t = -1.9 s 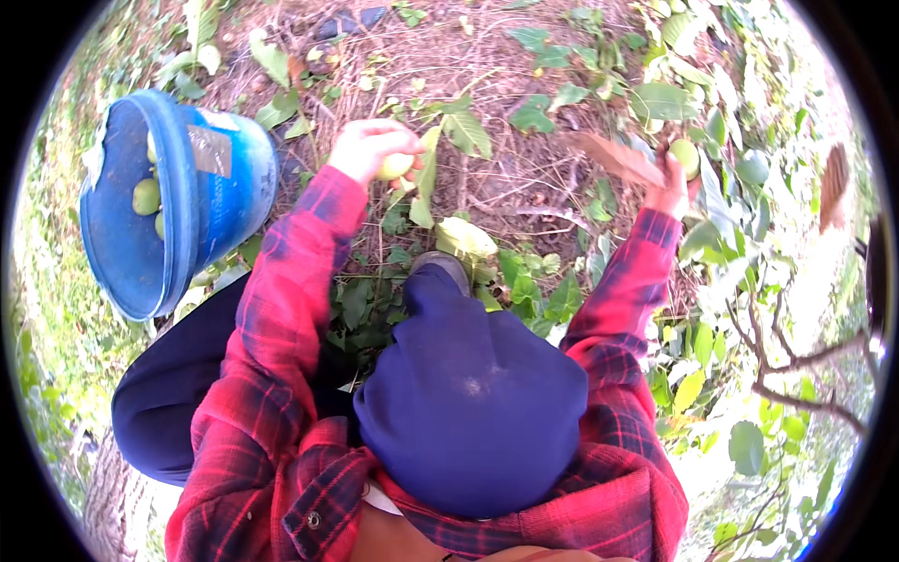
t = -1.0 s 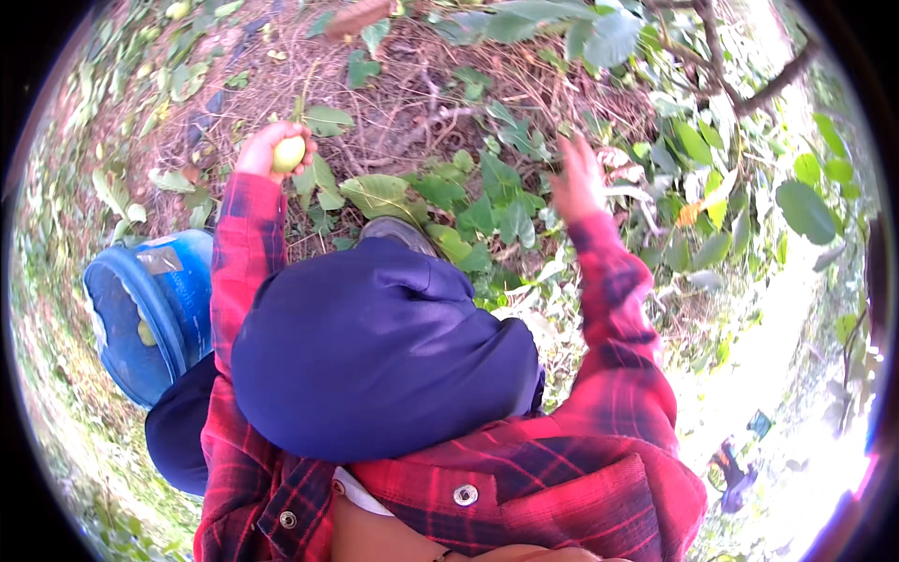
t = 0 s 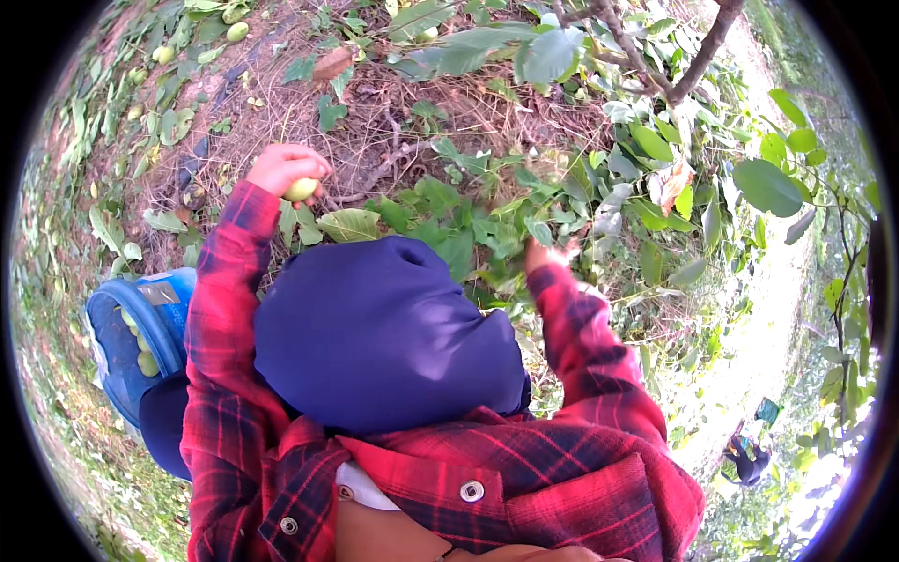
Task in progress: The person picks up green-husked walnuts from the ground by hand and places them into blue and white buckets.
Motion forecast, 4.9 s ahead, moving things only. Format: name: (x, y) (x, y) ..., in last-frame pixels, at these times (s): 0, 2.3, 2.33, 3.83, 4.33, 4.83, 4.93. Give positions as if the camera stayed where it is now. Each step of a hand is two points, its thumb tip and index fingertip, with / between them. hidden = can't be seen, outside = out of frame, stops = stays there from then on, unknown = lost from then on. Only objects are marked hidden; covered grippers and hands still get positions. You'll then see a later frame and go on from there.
blue plastic bucket: (140, 337) (104, 351) (97, 352) (151, 80) stops
small pale green walnut: (299, 187) (128, 449) (122, 451) hidden hidden hidden hidden
curved wooden stick: hidden (40, 313) (33, 314) (164, 18) outside hidden outside
left hand: (319, 165)/(327, 168) (103, 441)/(117, 427) (97, 440)/(109, 426) (125, 326)/(130, 334) (168, 211)/(173, 191) (205, 187)/(210, 178) (203, 190)/(207, 183)
right hand: (530, 254)/(531, 244) (54, 278)/(57, 263) (46, 274)/(48, 260) (187, 8)/outside outside outside outside

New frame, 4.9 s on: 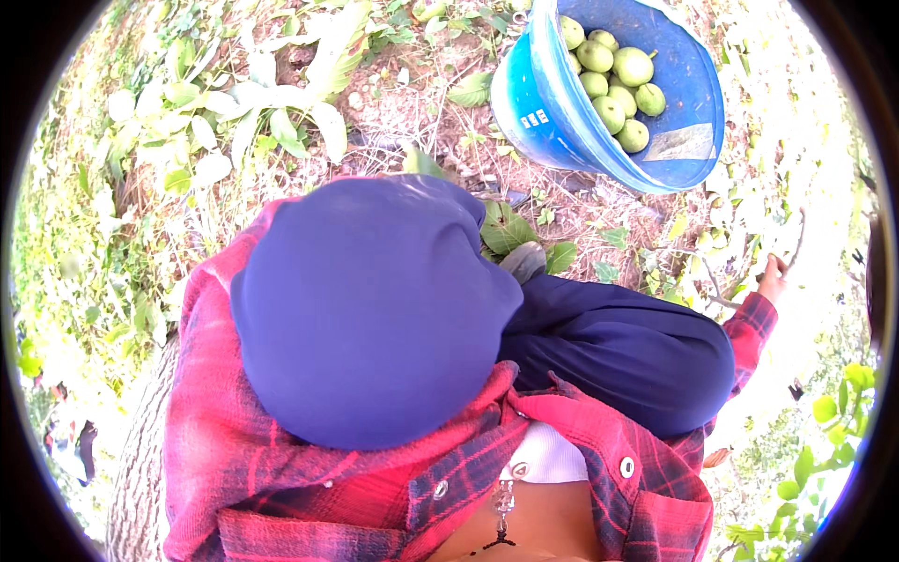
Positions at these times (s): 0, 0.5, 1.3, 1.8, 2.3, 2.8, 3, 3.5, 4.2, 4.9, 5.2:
small pale green walnut: hidden hidden hidden hidden (325, 94) (293, 86) (346, 26) hidden hidden hidden hidden
curved wooden stick: (794, 253) (789, 249) (782, 239) (796, 291) (776, 281) (755, 242) (750, 241) (767, 347) (761, 280) (754, 304) (757, 276)
large green walnut: hidden hidden hidden (318, 86) (316, 65) (313, 40) outside hidden hidden hidden hidden
mottled green walnut: hidden outside outside outside outside outside outside outside outside outside (669, 1)
left hand: (470, 216)/(476, 207) (453, 193)/(453, 187) (436, 9)/outside (419, 137)/(428, 103) (335, 60)/(321, 62) (289, 47)/(343, 38) outside outside outside outside outside
right hand: (774, 263)/(775, 265) (760, 255)/(763, 253) (757, 252)/(759, 247) (785, 312)/(794, 311) (751, 297)/(754, 294) (740, 258)/(742, 252) (735, 263)/(737, 256) (736, 350)/(739, 341) (740, 297)/(745, 284) (730, 312)/(735, 299) (737, 285)/(743, 271)

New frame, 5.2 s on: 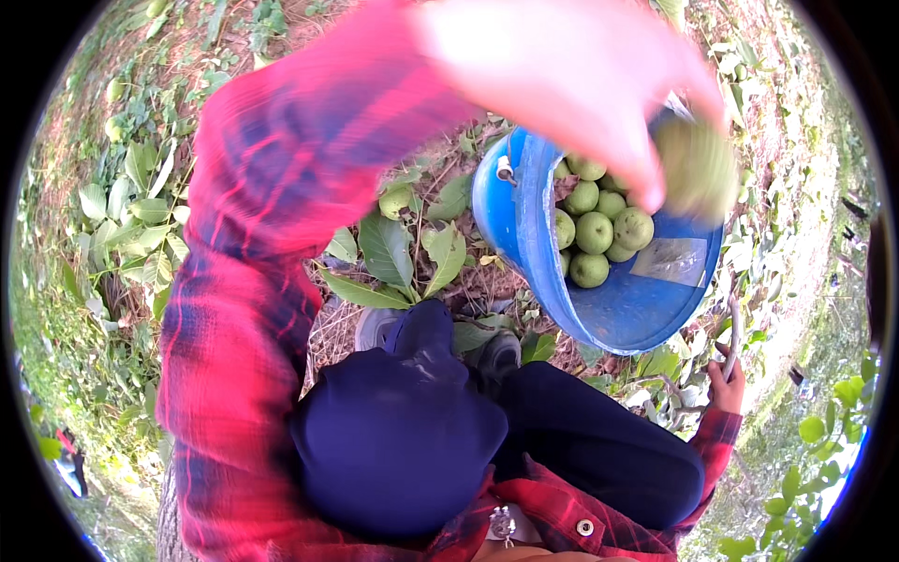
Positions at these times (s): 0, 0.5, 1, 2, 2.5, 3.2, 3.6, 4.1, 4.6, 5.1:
small pale green walnut: hidden hidden hidden hidden hidden hidden (592, 273) (612, 266) (632, 260) (625, 262)
curved wooden stick: (733, 344) (719, 360) (743, 427) hidden hidden hidden hidden hidden hidden hidden
dry brown leaf: (565, 187) hidden hidden (715, 302) hidden hidden hidden hidden hidden hidden
green walnut: hidden hidden hidden (719, 259) (678, 237) (668, 190) (721, 235) hidden hidden hidden
large green walnut: hidden hidden hidden (668, 193) (668, 193) (677, 191) (682, 189) (779, 255) hidden hidden
green walnut: hidden hidden hidden (726, 204) (726, 204) (726, 204) (726, 204) (726, 204) (717, 194) (691, 204)
green walnut: hidden hidden hidden (704, 207) (704, 207) (704, 207) (704, 207) (704, 207) (704, 207) (727, 213)
left hand: (622, 167)/(633, 137) (547, 209)/(557, 200) (602, 165)/(605, 162) (705, 302)/(706, 299) (586, 290)/(578, 276) (606, 263)/(597, 263) (605, 255)/(598, 261) (615, 238)/(611, 244) (643, 244)/(637, 251) (639, 246)/(631, 256)
right hand: (713, 356)/(720, 337) (700, 382)/(711, 361) (726, 444)/(730, 438) (685, 234)/(693, 227) (612, 229)/(619, 207) (622, 186)/(630, 160) (678, 207)/(667, 168) (772, 251)/(793, 202) (715, 195)/(722, 191) (687, 215)/(694, 193)

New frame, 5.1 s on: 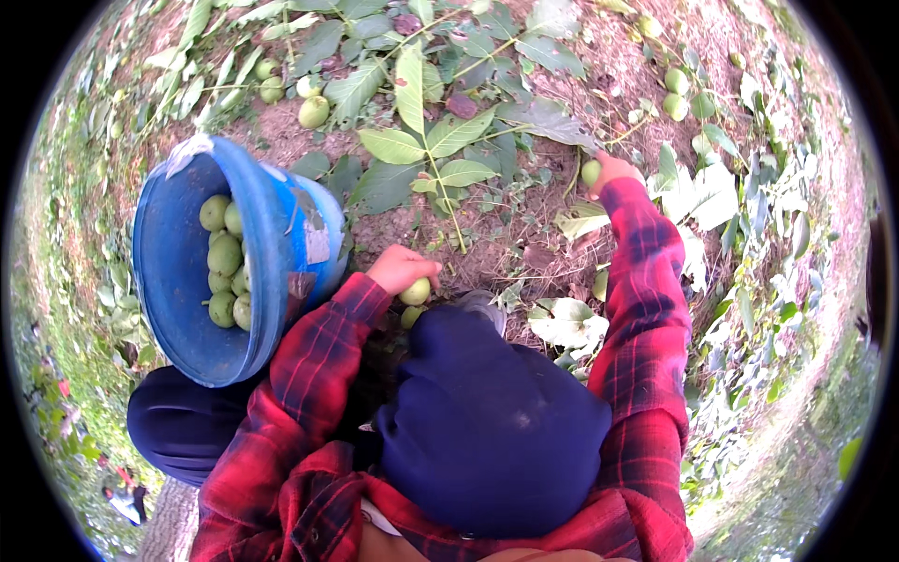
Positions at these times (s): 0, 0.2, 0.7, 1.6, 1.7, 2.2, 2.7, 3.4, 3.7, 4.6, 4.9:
small pale green walnut: (414, 289) (409, 277) (423, 269) (404, 278) (407, 280) (394, 267) (395, 269) (399, 268) (400, 268) (391, 273) (404, 271)
curved wooden stick: hidden hidden hidden hidden hidden hidden hidden hidden (577, 387) (587, 372) (632, 407)
green walnut: (591, 173) (625, 210) (366, 218) hidden hidden hidden hidden hidden hidden hidden hidden
green walnut: (619, 164) (632, 162) (371, 86) hidden hidden hidden hidden hidden hidden hidden hidden
green walnut: (638, 270) (638, 270) (638, 270) (638, 270) (638, 270) (670, 293) hidden hidden hidden hidden hidden
green walnut: (605, 284) (605, 284) (605, 284) (605, 284) (605, 284) (605, 284) (603, 281) (148, 336) hidden hidden hidden
left hand: (437, 264)/(434, 278) (434, 250)/(434, 267) (443, 239)/(447, 254) (421, 256)/(426, 267) (425, 259)/(430, 270) (414, 244)/(416, 262) (416, 242)/(418, 264) (414, 225)/(426, 238) (418, 243)/(420, 262) (419, 246)/(414, 268) (433, 239)/(433, 266)
right hand: (589, 191)/(599, 156) (633, 169)/(627, 138) (438, 71)/(331, 66) (634, 303)/(649, 298) (644, 289)/(663, 284) (678, 289)/(677, 276) (594, 295)/(622, 273) (226, 352)/(191, 287) (664, 313)/(673, 310) (602, 369)/(630, 358) (667, 395)/(679, 372)

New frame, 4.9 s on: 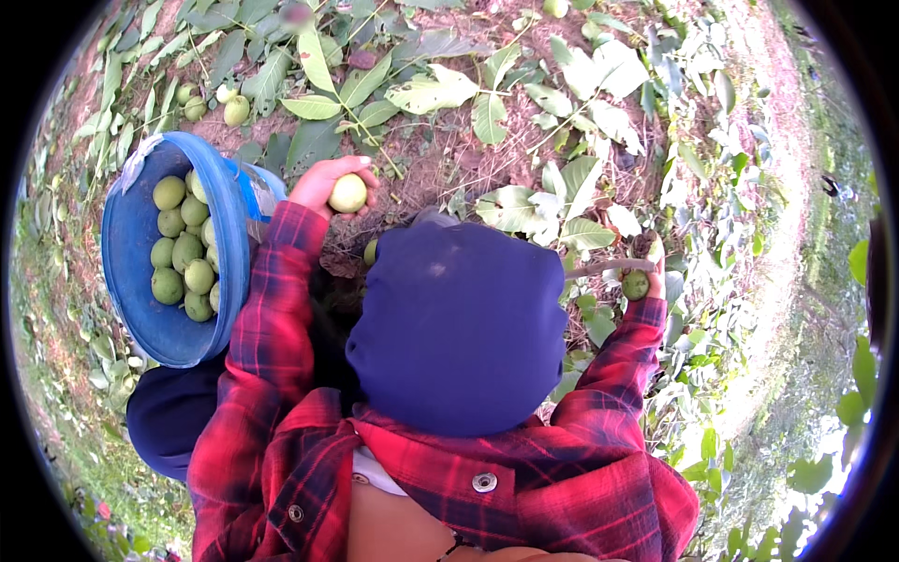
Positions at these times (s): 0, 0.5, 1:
small pale green walnut: (347, 194) (334, 159) (226, 140)
green walnut: (635, 284) (466, 81) (249, 60)
walnut with split husk: hidden (403, 11) outside
left hand: (364, 157)/(371, 182) (330, 123)/(364, 125) (144, 99)/(241, 31)
right hand: (645, 251)/(649, 232) outside/(354, 12) outside

